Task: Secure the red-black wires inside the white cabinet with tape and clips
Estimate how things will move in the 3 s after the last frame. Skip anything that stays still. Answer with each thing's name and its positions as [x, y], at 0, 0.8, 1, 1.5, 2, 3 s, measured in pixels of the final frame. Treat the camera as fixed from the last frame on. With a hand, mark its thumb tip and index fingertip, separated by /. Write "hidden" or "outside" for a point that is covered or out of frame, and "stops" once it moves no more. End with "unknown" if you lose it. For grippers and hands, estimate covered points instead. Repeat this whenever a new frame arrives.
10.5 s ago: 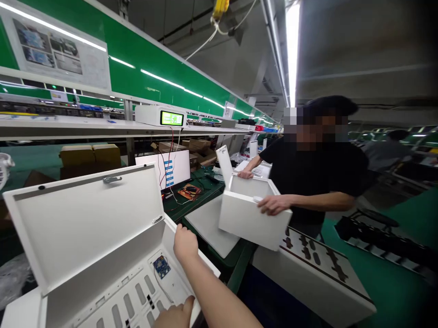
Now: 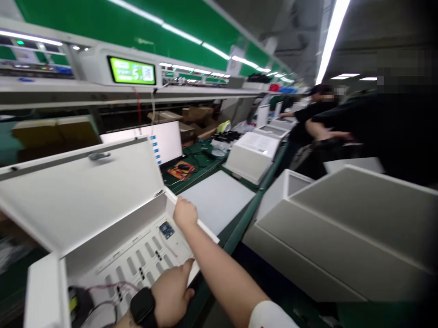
white cabinet with latched lid: [113, 232] [122, 245] [132, 232] [142, 228] stops
left hand: [188, 292]/[194, 263] [188, 318]/[189, 279] outside unknown

